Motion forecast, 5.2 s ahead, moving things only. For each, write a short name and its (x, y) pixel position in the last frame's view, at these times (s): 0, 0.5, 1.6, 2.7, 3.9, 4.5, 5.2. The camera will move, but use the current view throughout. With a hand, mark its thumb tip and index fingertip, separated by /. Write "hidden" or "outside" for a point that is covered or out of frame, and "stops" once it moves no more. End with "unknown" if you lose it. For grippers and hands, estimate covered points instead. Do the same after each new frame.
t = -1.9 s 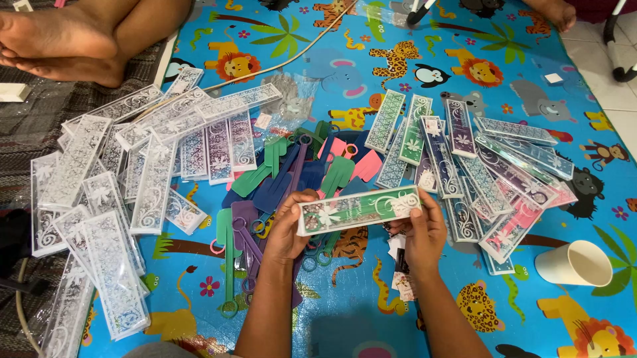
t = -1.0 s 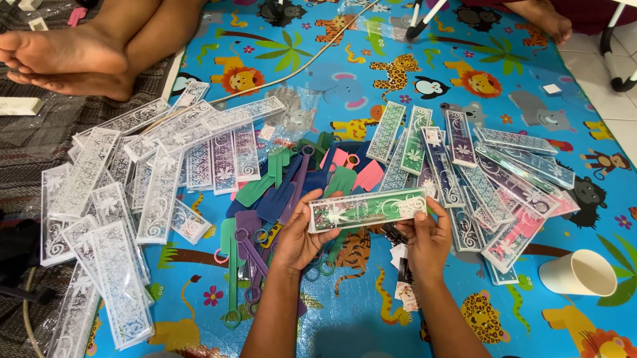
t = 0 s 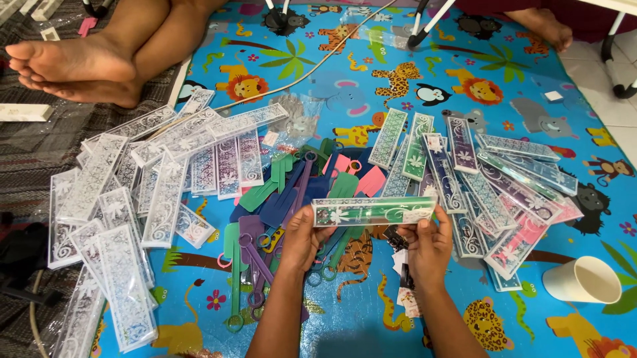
clear patterned box with green fan inside: (373, 211) (376, 213) (387, 215) (393, 239) (333, 209) (327, 220) (321, 223)
left hand: (307, 208)/(322, 208) (309, 207)/(319, 199) (339, 220)/(332, 212) (358, 239)/(367, 229) (372, 232)/(335, 245) (371, 245)/(357, 199) (383, 260)/(368, 205)
right hand: (425, 223)/(433, 206) (428, 222)/(436, 210) (436, 224)/(442, 209) (450, 230)/(444, 208) (372, 248)/(386, 219) (393, 247)/(386, 211) (386, 240)/(383, 230)

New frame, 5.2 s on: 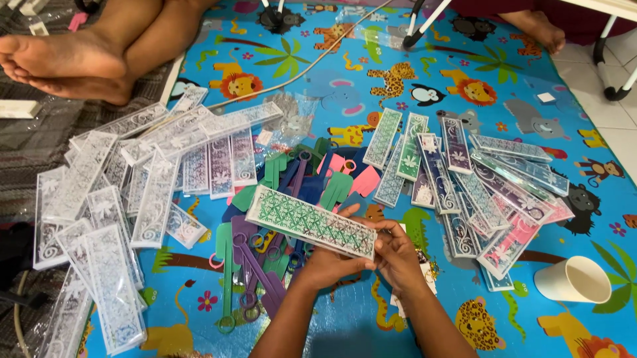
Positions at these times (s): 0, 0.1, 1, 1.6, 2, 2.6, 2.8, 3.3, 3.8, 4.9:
clear patterned box with green fan inside: (312, 222) (310, 222) (317, 238) (314, 236) (314, 242) (356, 281) (356, 284) (352, 286) (349, 289) (357, 302)
left hand: (373, 259)/(358, 204) (373, 258)/(358, 209) (377, 263)/(370, 223) (376, 261)/(369, 221) (376, 257)/(366, 219) (360, 240)/(381, 221) (361, 237)/(369, 222) (363, 235)/(362, 223) (361, 236)/(361, 226) (355, 237)/(355, 234)
right hand: (376, 239)/(373, 229) (377, 237)/(375, 230) (376, 238)/(378, 231) (375, 238)/(378, 240) (373, 237)/(368, 234) (393, 227)/(387, 220) (385, 231)/(379, 222) (378, 234)/(371, 220) (373, 238)/(370, 224) (367, 242)/(361, 234)

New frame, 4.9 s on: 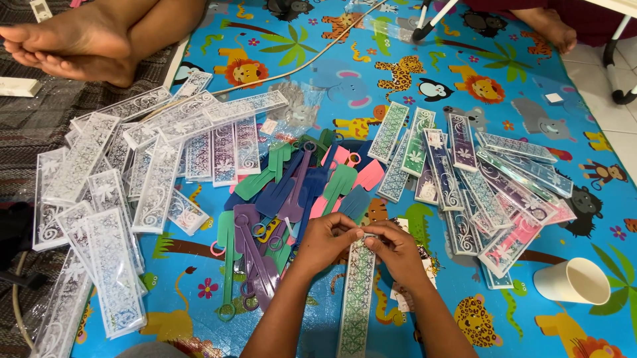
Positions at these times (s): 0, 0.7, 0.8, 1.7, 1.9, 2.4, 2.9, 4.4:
clear patterned box with green fan inside: (357, 296) (358, 296) (358, 296) (358, 293) (357, 293) (350, 286) (348, 288) (370, 225)
left hand: (358, 232)/(358, 229) (358, 231)/(360, 229) (357, 230)/(360, 229) (361, 228)/(365, 215) (361, 229)/(364, 216) (356, 226)/(360, 223) (355, 225)/(360, 223) (317, 211)/(325, 204)
right hand: (369, 238)/(364, 229) (371, 234)/(364, 229) (369, 236)/(364, 229) (375, 231)/(374, 222) (373, 231)/(372, 230) (372, 232)/(371, 220) (374, 234)/(370, 224) (427, 227)/(423, 217)

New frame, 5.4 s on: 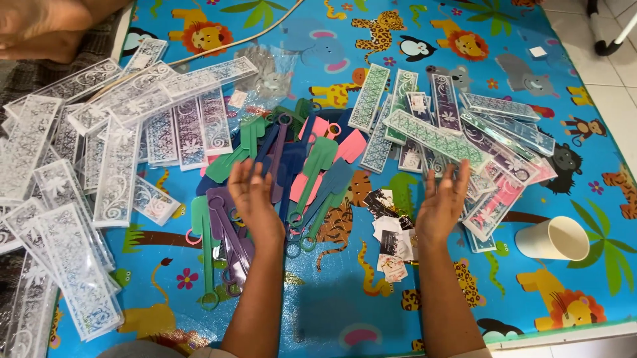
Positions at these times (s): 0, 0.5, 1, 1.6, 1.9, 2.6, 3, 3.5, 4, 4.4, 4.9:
clear box with white swirl and bow pattern: (117, 171) (117, 171) (117, 171) (108, 153) (81, 135) (231, 187) (230, 191) (225, 197) (211, 198) (214, 198) (233, 186)
green plastic folding fan with ring handle: (312, 179) (312, 179) (312, 179) (312, 179) (319, 193) (362, 177) (369, 203) (351, 188) (344, 195) (341, 191) (329, 195)
left hand: (256, 178)/(238, 163) (323, 205)/(319, 183) (176, 105)/(157, 81) (111, 164)/(95, 163) (66, 164)/(61, 163) (216, 183)/(226, 162) (213, 191)/(225, 171) (203, 197)/(215, 179) (192, 215)/(208, 177) (192, 218)/(207, 176) (211, 202)/(232, 162)
right hand: (449, 181)/(470, 164) (433, 179)/(445, 161) (307, 244)/(301, 238) (290, 219)/(282, 217) (303, 223)/(301, 222) (402, 182)/(414, 191) (409, 186)/(421, 189) (392, 191)/(402, 200) (380, 191)/(391, 199) (378, 191)/(387, 201) (369, 194)/(379, 201)

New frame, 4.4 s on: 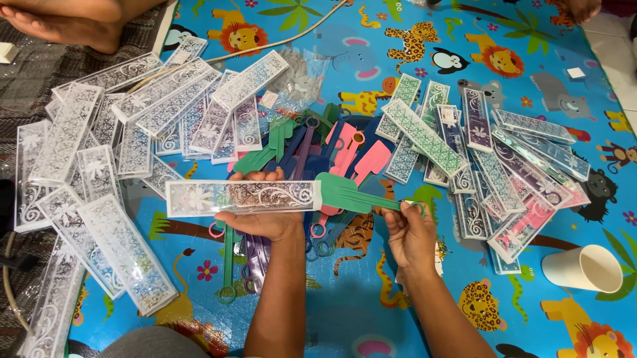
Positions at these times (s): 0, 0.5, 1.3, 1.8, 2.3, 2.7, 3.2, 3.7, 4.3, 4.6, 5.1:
clear box with white swirl and bow pattern: (243, 197) (262, 188) (314, 180) (313, 179) (315, 178) (323, 177) (323, 177) (321, 179) (319, 181) (384, 243) (358, 247)
green plastic folding fan with ring handle: (366, 201) (354, 204) (310, 178) (309, 177) (311, 175) (317, 175) (318, 173) (316, 175) (314, 180) (383, 246) (354, 248)
left hand: (219, 215)/(238, 175) (239, 201)/(262, 163) (314, 177)/(324, 158) (313, 176)/(324, 159) (317, 176)/(329, 159) (328, 177)/(339, 161) (332, 177)/(342, 161) (333, 176)/(335, 158) (345, 185)/(338, 166) (400, 222)/(407, 201) (377, 199)/(393, 191)
right hand: (404, 205)/(413, 216) (395, 207)/(405, 215) (385, 222)/(366, 200) (373, 222)/(364, 212) (372, 220)/(366, 212) (377, 215)/(372, 207) (379, 213)/(381, 198) (381, 214)/(387, 206) (386, 208)/(381, 200) (407, 198)/(398, 190) (402, 208)/(399, 190)

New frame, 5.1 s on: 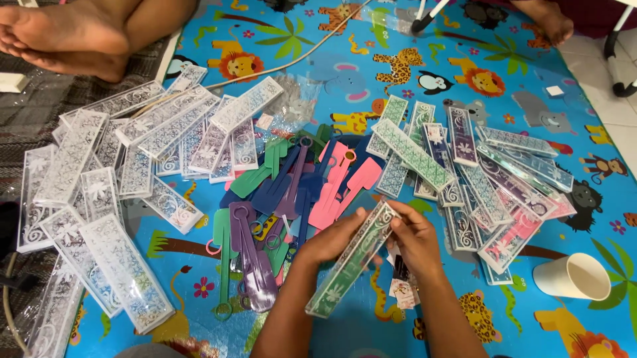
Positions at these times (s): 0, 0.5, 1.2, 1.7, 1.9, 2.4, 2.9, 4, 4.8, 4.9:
clear box with white swirl and bow pattern: (352, 260) (358, 261) (355, 268) (356, 270) (355, 271) (354, 276) (365, 272) (358, 269) stops
green plastic folding fan with ring handle: (350, 263) (356, 265) (353, 272) (354, 274) (354, 275) (353, 280) (364, 276) (356, 274) stops
left hand: (369, 212)/(385, 205) (377, 222)/(380, 207) (376, 218)/(379, 207) (371, 208)/(374, 208) (365, 205)/(368, 207) (366, 212)/(369, 215) (374, 206)/(372, 207) (368, 205)/(370, 213) (363, 205)/(365, 214) (363, 205)/(364, 214)
right hand: (394, 221)/(391, 204) (393, 220)/(402, 213) (381, 221)/(394, 221) (390, 219)/(392, 218) (386, 223)/(388, 216) (384, 225)/(385, 218) (393, 218)/(399, 214) (390, 220)/(391, 213) (382, 218)/(382, 208) (382, 220)/(382, 209)

